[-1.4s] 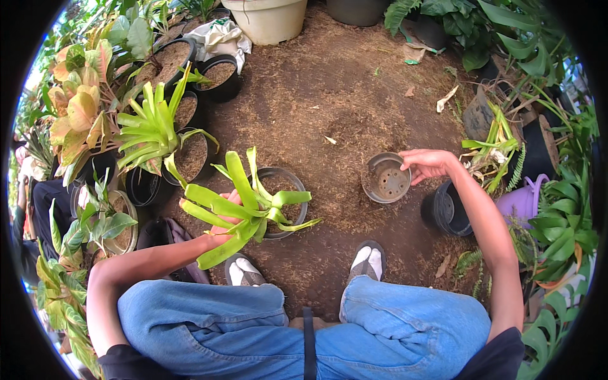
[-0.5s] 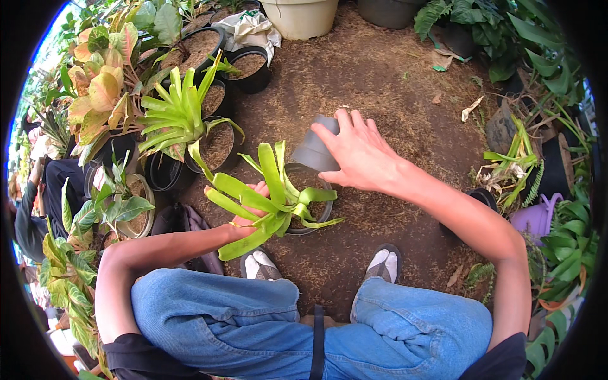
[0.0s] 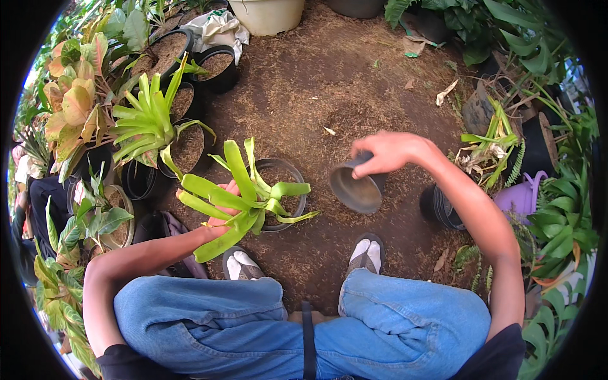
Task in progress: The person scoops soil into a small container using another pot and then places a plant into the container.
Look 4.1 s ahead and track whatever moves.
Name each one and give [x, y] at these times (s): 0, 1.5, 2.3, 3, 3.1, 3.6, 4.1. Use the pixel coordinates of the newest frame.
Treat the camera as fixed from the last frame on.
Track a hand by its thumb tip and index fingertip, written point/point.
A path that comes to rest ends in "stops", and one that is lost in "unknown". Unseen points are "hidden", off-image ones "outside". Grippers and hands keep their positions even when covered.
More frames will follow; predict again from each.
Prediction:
small dark plastic pot with drainage holes: [357, 184] [365, 167] [280, 146] [298, 129] [303, 132] [323, 129] [335, 133]
green bromeliad plant: [252, 202] [253, 202] [250, 204] [247, 187] [245, 193] [240, 190] [223, 190]
left hand: [252, 209]/[251, 193] [255, 208]/[253, 199] [254, 212]/[255, 192] [261, 199]/[261, 192] [257, 203]/[256, 199] [258, 212]/[254, 185] [213, 216]/[220, 204]
right hand: [356, 176]/[359, 159] [373, 151]/[368, 146] [292, 172]/[283, 126] [302, 151]/[306, 108] [308, 150]/[312, 108] [321, 150]/[329, 111] [332, 152]/[340, 115]

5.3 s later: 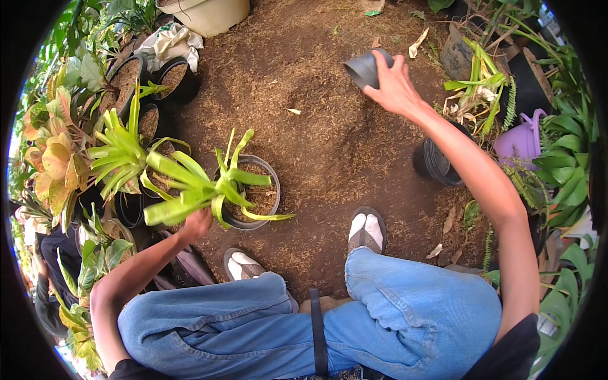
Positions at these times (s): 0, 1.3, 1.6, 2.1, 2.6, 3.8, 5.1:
small dark plastic pot with drainage holes: [368, 70] [345, 129] [304, 146] [289, 154] [291, 158] [384, 170] [300, 156]
green bromeliad plant: [214, 189] [240, 174] stops
left hand: [209, 207]/[211, 198] [226, 188]/[233, 176] [228, 190]/[236, 177] [229, 186]/[238, 176] [228, 188]/[236, 177] stops
right hand: [366, 89]/[376, 53] [359, 123]/[365, 110] [307, 141]/[323, 112] [280, 157]/[307, 120] [282, 154]/[312, 119] [383, 147]/[394, 154] [284, 152]/[307, 109]

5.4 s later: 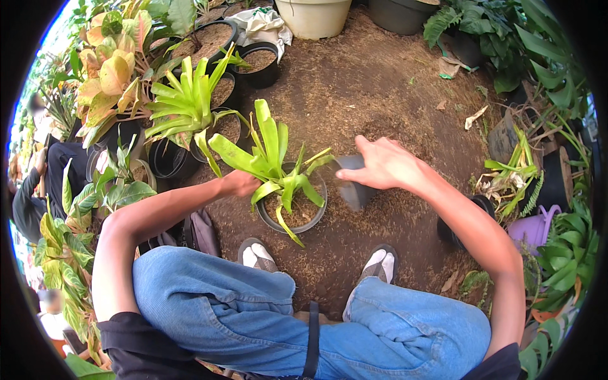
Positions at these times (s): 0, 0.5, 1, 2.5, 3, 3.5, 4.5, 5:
small dark plastic pot with drainage holes: [357, 181] [386, 191] [402, 201] [423, 191] [414, 182] [370, 173] [350, 161] [338, 154]
green bromeliad plant: [277, 176] [272, 171] [274, 176] [298, 184] [307, 182] [310, 182] [304, 184] [299, 186]
left hand: [261, 183]/[271, 175] [271, 184]/[275, 174] [258, 181]/[269, 174] [281, 165]/[283, 164] [291, 166]/[292, 165] [293, 166]/[294, 165] [286, 165]/[289, 157] [284, 169]/[286, 166]
right hand: [345, 174]/[368, 148] [378, 182]/[399, 156] [391, 192]/[408, 165] [428, 176]/[433, 178] [430, 170]/[428, 169] [372, 164]/[383, 143] [339, 172]/[359, 136] [336, 170]/[357, 134]

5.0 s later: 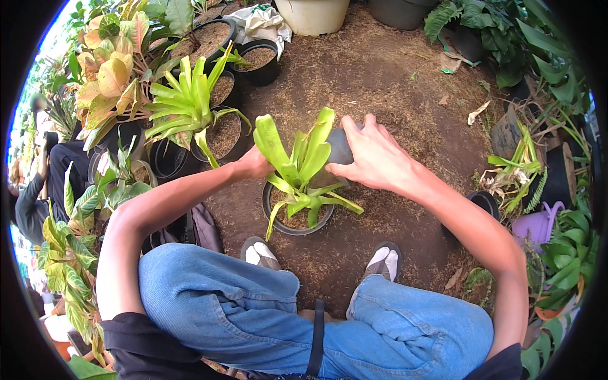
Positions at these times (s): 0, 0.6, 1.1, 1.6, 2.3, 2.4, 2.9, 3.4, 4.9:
small dark plastic pot with drainage holes: [337, 152] [369, 154] [430, 209] [420, 198] [379, 168] [373, 171] [348, 166] [344, 168] [412, 204]
round dark plastic planter pot: [298, 201] [298, 201] [298, 201] [298, 201] [298, 201] [298, 201] [301, 199] [301, 199] [293, 186]
left hand: [284, 167]/[285, 165] [288, 164]/[290, 162] [287, 164]/[289, 162] [288, 165]/[290, 162] [276, 147]/[273, 144] [257, 150]/[252, 150] [262, 192]/[254, 199] [264, 193]/[256, 196] [263, 165]/[255, 165]
right hand: [335, 168]/[356, 131] [368, 158]/[384, 125] [421, 190]/[437, 178] [428, 186]/[434, 180] [388, 157]/[395, 141] [378, 158]/[388, 138] [343, 158]/[360, 121] [335, 163]/[354, 109] [420, 186]/[430, 187]

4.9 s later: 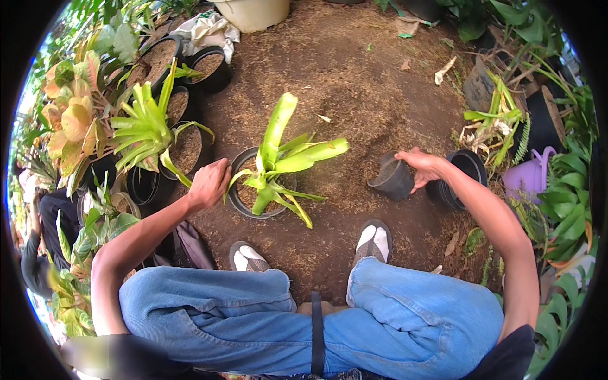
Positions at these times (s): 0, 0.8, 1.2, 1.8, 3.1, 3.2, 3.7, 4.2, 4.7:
small dark plastic pot with drainage holes: [391, 177] [375, 113] [339, 108] [330, 115] [296, 158] [294, 159] [304, 149] [394, 195] [380, 188]
green bromeliad plant: [269, 172] [286, 175] [275, 177] [259, 172] [247, 176] stops
left hand: [230, 169]/[223, 170] [238, 158]/[239, 155] [285, 208]/[276, 144] [261, 182]/[260, 161] [252, 185]/[249, 168] [251, 186]/[247, 169] stops
right hand: [395, 156]/[408, 155] [387, 97]/[390, 90] [353, 94]/[358, 83] [341, 100]/[353, 84] [284, 152]/[295, 95] [280, 154]/[291, 96] [288, 143]/[308, 92] [381, 181]/[396, 159] [378, 167]/[389, 170]

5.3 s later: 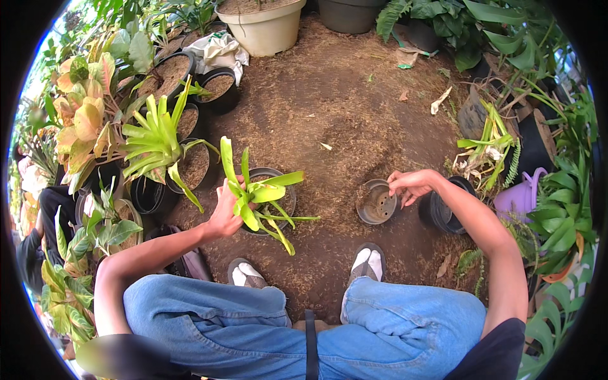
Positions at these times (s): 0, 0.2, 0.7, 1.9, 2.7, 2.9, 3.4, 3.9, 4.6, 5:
small dark plastic pot with drainage holes: [378, 201] [370, 193] [320, 178] [336, 181] [364, 223] [370, 219] [364, 203] [326, 185] [343, 189] [332, 184]
right hand: [388, 192]/[387, 185] [381, 183]/[377, 171] [311, 171]/[328, 138] [316, 181]/[330, 142] [363, 199]/[371, 203] [368, 199]/[373, 200] [374, 190]/[372, 181] [312, 180]/[327, 138] [319, 183]/[335, 142] [313, 182]/[329, 134]

